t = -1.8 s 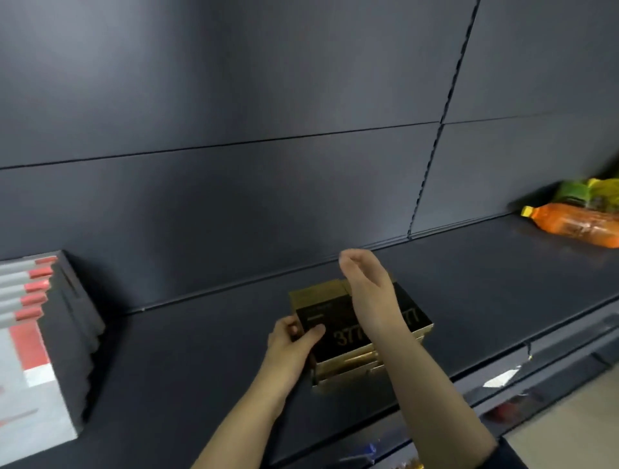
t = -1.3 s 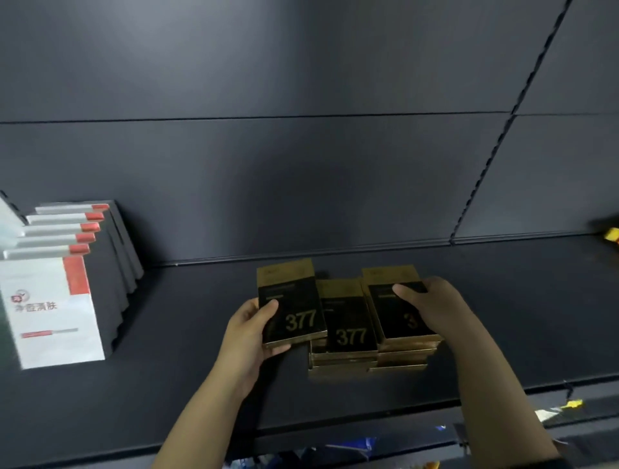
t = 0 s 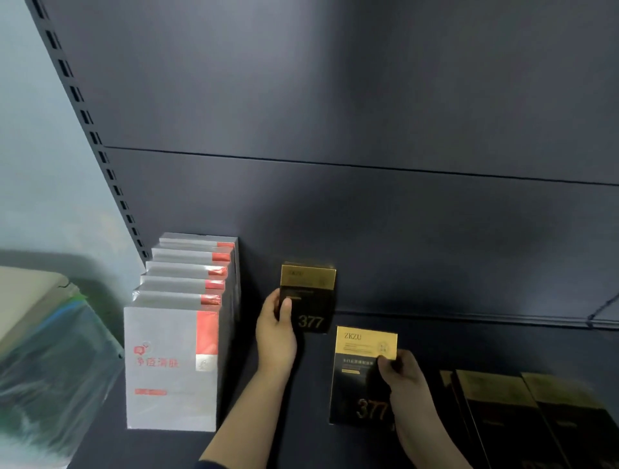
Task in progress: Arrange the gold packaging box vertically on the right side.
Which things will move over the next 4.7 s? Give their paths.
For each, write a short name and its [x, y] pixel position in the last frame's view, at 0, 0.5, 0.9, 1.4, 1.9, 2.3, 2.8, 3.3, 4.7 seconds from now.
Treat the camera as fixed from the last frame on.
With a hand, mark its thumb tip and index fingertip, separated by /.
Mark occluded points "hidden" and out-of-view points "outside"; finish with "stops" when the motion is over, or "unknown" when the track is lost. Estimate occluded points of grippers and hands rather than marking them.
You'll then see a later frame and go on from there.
gold and black 377 box: [308, 297] [308, 272] stops
gold and black 377 box: [364, 377] [316, 317] [308, 311] [308, 300] stops
gold and black 377 box: [505, 418] [505, 418] [505, 418] [505, 418] [505, 418] [498, 426] [498, 429] [468, 409] [309, 301]
gold and black 377 box: [575, 418] [575, 418] [575, 418] [575, 418] [575, 418] [575, 418] [589, 440] [614, 427] [309, 350]
left hand: [286, 299]/[288, 285] [295, 326]/[291, 301] [284, 328]/[280, 295] [293, 352]/[280, 317] [433, 365]/[412, 342] [528, 408]/[464, 378] [500, 424]/[505, 412] [454, 392]/[454, 389] [300, 330]/[298, 304]
right hand: [380, 359]/[374, 354] [326, 312]/[330, 298] [313, 307]/[320, 281] [329, 323]/[360, 296] [413, 312]/[408, 299] [591, 369]/[558, 390] [592, 413]/[581, 429] outside [315, 333]/[323, 310]

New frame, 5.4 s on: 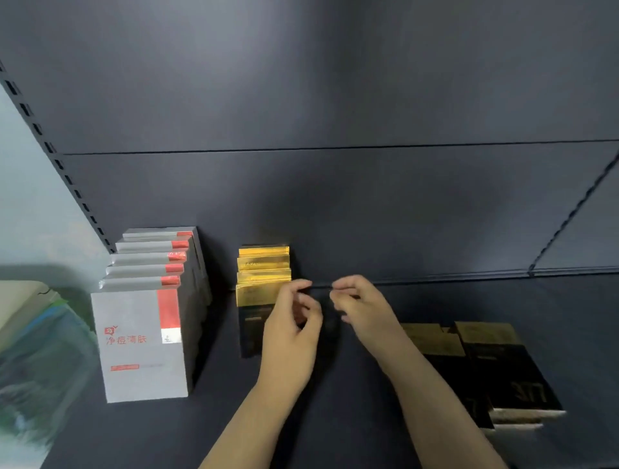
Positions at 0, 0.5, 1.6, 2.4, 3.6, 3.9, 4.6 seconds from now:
gold and black 377 box: [445, 367] [439, 373] [266, 317] [266, 301] [262, 299] [275, 297] [275, 297]
gold and black 377 box: [508, 367] [502, 368] [294, 360] [271, 349] stops
left hand: [316, 307]/[315, 283] [443, 361]/[401, 325] [255, 328]/[259, 306] [256, 325]/[245, 299] [253, 304]/[235, 286] [261, 266]/[241, 231] [436, 363]/[409, 341]
right hand: [331, 291]/[329, 287] [494, 344]/[509, 339] [305, 344]/[306, 331] [273, 331]/[284, 302] [254, 329]/[291, 284] [308, 281]/[341, 260] [480, 355]/[488, 353]

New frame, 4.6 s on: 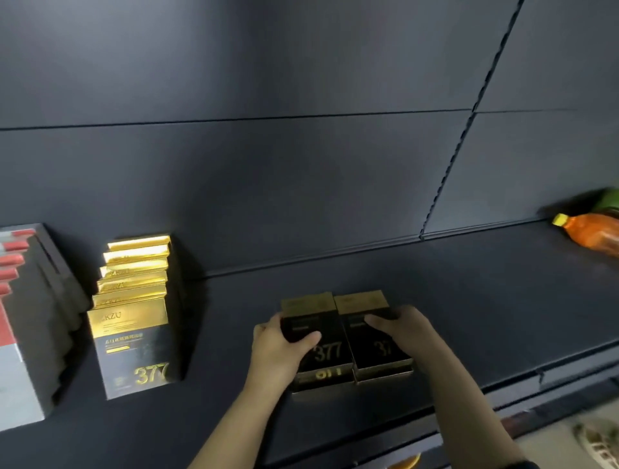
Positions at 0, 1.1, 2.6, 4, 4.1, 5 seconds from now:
gold and black 377 box: [316, 334] [229, 237] [230, 232] stops
gold and black 377 box: [372, 329] [244, 266] [230, 243] stops
gold and black 377 box: hidden [300, 343] [307, 346] [233, 253] stops
gold and black 377 box: hidden [355, 319] [363, 341] [241, 292] stops
left hand: [319, 332]/[300, 315] [213, 264]/[207, 245] [303, 330]/[278, 307] [232, 279]/[227, 262] [231, 280]/[225, 264] [225, 283]/[222, 266]
right hand: [362, 316]/[374, 314] [253, 264]/[257, 253] [343, 309]/[356, 290] [228, 292]/[241, 261] [226, 291]/[242, 259] [226, 299]/[241, 262]

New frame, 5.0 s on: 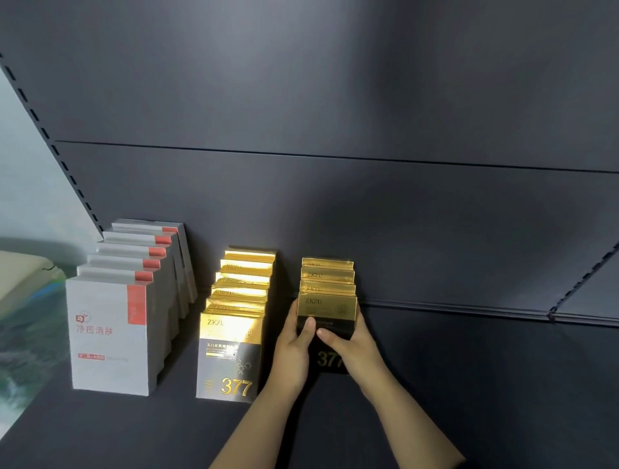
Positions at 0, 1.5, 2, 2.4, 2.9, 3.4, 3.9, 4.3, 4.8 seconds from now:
gold and black 377 box: [328, 263] [328, 263] [328, 263] [328, 263] [328, 263] [333, 281] [259, 349] [224, 339] [220, 335]
gold and black 377 box: [328, 276] [328, 276] [328, 276] [328, 276] [327, 274] [334, 292] [255, 375] [218, 358] [216, 353]
gold and black 377 box: [328, 288] [330, 285] [330, 285] [330, 285] [328, 286] [335, 304] [256, 398] [216, 375] [214, 372]
gold and black 377 box: [327, 333] [328, 331] [328, 331] [328, 331] [327, 332] [334, 354] outside [211, 441] [209, 435]

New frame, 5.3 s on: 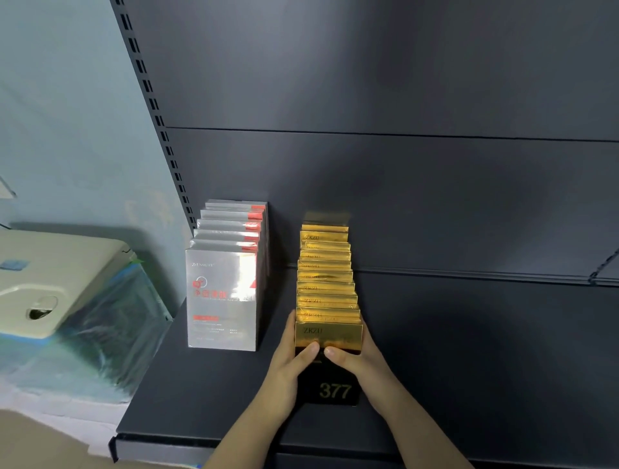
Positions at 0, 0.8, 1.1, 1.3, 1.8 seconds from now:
left hand: [326, 339]/[319, 310] [294, 292]/[318, 296] [293, 289]/[316, 291] [286, 277]/[303, 272] [294, 265]/[317, 270]
right hand: [320, 353]/[329, 307] [362, 301]/[331, 298] [359, 290]/[331, 293] [370, 273]/[346, 271] [357, 259]/[325, 266]

